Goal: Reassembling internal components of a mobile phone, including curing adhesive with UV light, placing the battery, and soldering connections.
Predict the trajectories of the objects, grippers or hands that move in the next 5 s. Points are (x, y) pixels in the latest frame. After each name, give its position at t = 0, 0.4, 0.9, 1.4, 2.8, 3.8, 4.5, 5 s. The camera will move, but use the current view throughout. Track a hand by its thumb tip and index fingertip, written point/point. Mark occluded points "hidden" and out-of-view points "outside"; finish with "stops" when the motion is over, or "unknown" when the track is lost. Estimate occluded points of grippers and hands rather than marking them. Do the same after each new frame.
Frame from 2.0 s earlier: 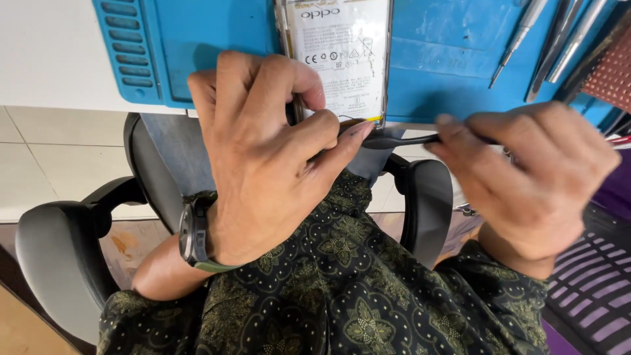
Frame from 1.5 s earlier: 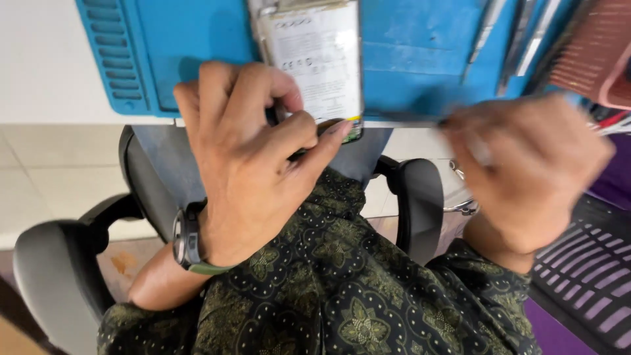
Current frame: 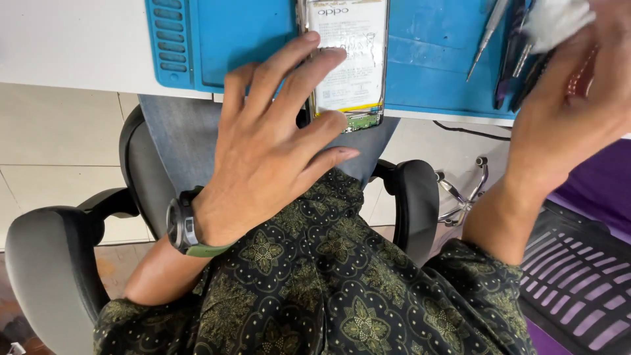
opened Oppo phone: (345, 35) (345, 42) (349, 55) (355, 60) (385, 94) (395, 101) (403, 101) (396, 99)
crumpled white tissue: (558, 22) (575, 16) stops
left hand: (362, 140)/(323, 130) (337, 121)/(333, 136) (335, 144)/(329, 145) (329, 143)/(330, 142) (394, 151)/(376, 93) (436, 193)/(410, 116) (446, 184)/(420, 119) (441, 189)/(417, 117)
right hand: (588, 43)/(600, 17) (367, 153)/(384, 149) (376, 159)/(386, 169) (389, 179)/(388, 180) (414, 179)/(442, 165) (432, 213)/(459, 175) (461, 212)/(467, 186) (451, 210)/(455, 185)

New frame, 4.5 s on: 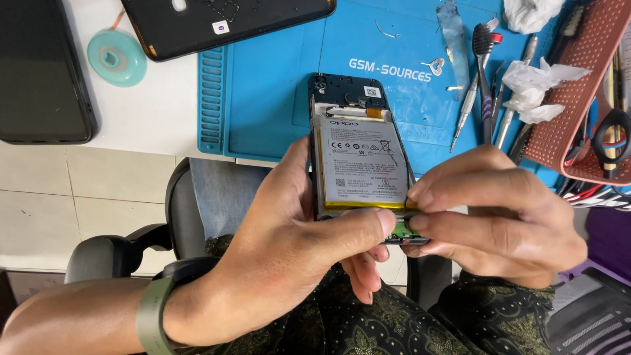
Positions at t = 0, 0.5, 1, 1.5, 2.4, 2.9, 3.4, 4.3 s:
opened Oppo phone: (362, 150) (361, 149) (398, 148) (372, 177) (351, 198) (346, 191) (343, 192) (340, 197)
left hand: (388, 215)/(378, 165) (385, 219)/(376, 163) (377, 281)/(352, 105) (350, 317)/(311, 171) (346, 287)/(295, 183) (346, 285)/(298, 163) (343, 274)/(296, 162) (347, 276)/(303, 151)
right hand: (421, 249)/(422, 224) (422, 251)/(418, 225) (454, 267)/(499, 206) (405, 258)/(431, 201) (385, 248)/(384, 262) (379, 256)/(379, 268) (370, 273)/(359, 279) (384, 287)/(370, 305)

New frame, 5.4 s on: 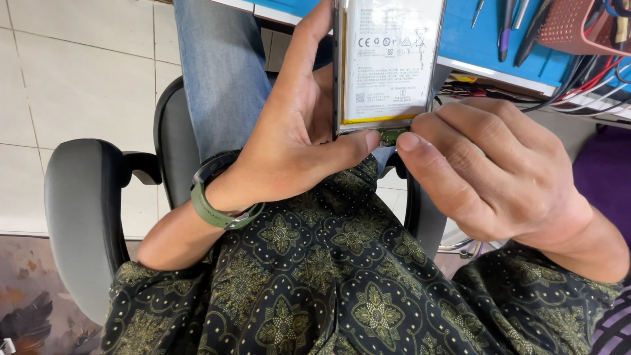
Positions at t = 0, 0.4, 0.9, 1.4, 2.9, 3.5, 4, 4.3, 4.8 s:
opened Oppo phone: (388, 35) (388, 36) (388, 36) (385, 37) (379, 32) (378, 39) (394, 54) (391, 52) (361, 31)
left hand: (381, 137)/outside (381, 133)/outside (381, 135)/(341, 0) (378, 130)/outside (392, 123)/outside (388, 137)/(325, 6) (393, 145)/(350, 16) (390, 146)/(344, 21) (384, 126)/(308, 1)
right hand: (418, 152)/(410, 141) (422, 161)/(409, 140) (418, 145)/(416, 133) (413, 136)/(413, 134) (414, 121)/(431, 74) (429, 123)/(431, 94) (439, 110)/(438, 103) (449, 80)/(444, 93) (418, 116)/(420, 83)

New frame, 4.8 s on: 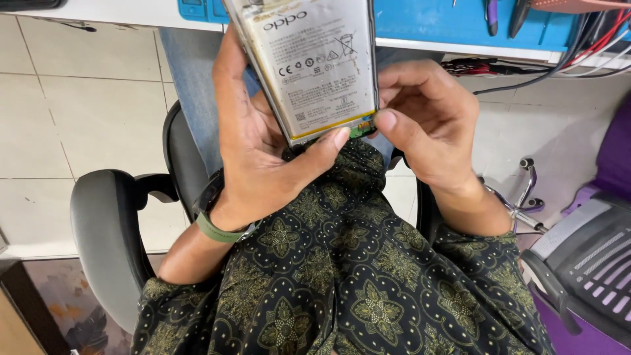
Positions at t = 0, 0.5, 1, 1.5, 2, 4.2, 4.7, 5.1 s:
opened Oppo phone: (308, 41) (317, 38) (315, 41) (293, 46) (307, 23) (298, 28) stops
green-handled soldering iron: hidden hidden hidden hidden hidden hidden (483, 52) (491, 13)
left hand: (346, 131)/(248, 23) (334, 139)/(256, 20) (333, 132)/(253, 31) (323, 145)/(251, 30) (354, 115)/(285, 26) outside outside (330, 104)/(331, 90)
right hand: (381, 116)/(382, 81) (374, 114)/(380, 82) (364, 114)/(375, 79) (347, 128)/(353, 133) (377, 110)/(376, 102) unknown

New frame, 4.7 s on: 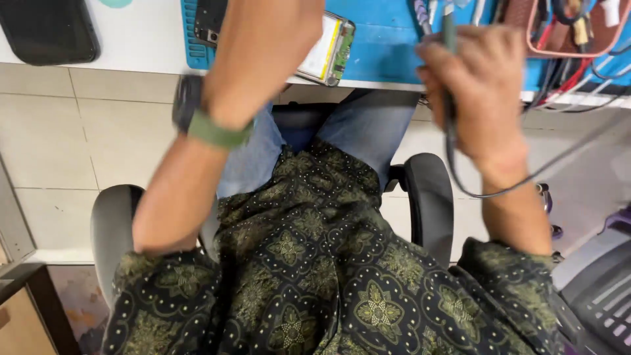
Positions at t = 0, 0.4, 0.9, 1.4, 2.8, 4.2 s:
opened Oppo phone: (311, 44) (311, 44) (311, 44) (311, 44) (311, 44) (297, 23)
metal tweezers: hidden (322, 86) (327, 83) (330, 82) (330, 82) (314, 46)
green-handled soldering iron: (449, 49) (448, 13) outside outside (417, 33) (411, 32)
left hand: outside/(288, 4) (312, 98)/(313, 86) (320, 100)/(316, 85) (322, 100)/(320, 87) (320, 96)/(320, 85) (328, 32)/(321, 45)
right hand: (416, 65)/(421, 51) (414, 32)/(421, 10) (410, 15)/outside (414, 14)/outside (362, 84)/(383, 51) (356, 74)/(380, 46)

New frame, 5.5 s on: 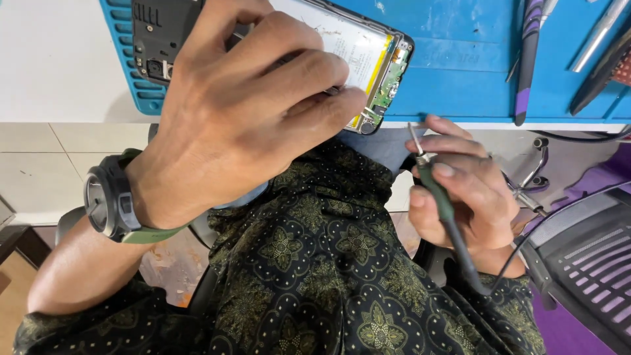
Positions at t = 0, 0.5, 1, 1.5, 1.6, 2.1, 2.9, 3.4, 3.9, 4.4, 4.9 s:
opened Oppo phone: (315, 39) (320, 39) (319, 39) (320, 39) (319, 40) (321, 40) (318, 40) (310, 31) (284, 33) (281, 32) (329, 44)
metal tweezers: (330, 91) (333, 90) (329, 95) (300, 62) (299, 63) (301, 64) (298, 69) (292, 69) (258, 42) (260, 42) (259, 31)
green-handled soldering iron: (435, 189) (425, 189) (427, 187) (427, 185) (428, 186) (432, 185) (436, 186) (443, 192) (492, 13) (573, 12) (457, 186)
left hand: (352, 68)/(343, 93) (348, 63)/(343, 91) (356, 69)/(343, 90) (353, 72)/(341, 93) (355, 73)/(340, 91) (360, 77)/(340, 90) (358, 75)/(333, 95) (362, 79)/(341, 93) (359, 79)/(334, 96) (362, 86)/(339, 96) (345, 68)/(326, 100)
right hand: (419, 195)/(439, 171) (403, 184)/(413, 171) (407, 183)/(411, 169) (407, 181)/(409, 170) (409, 181)/(409, 171) (411, 182)/(413, 169) (416, 182)/(414, 172) (420, 187)/(424, 173) outside (538, 1)/outside (424, 172)/(434, 168)

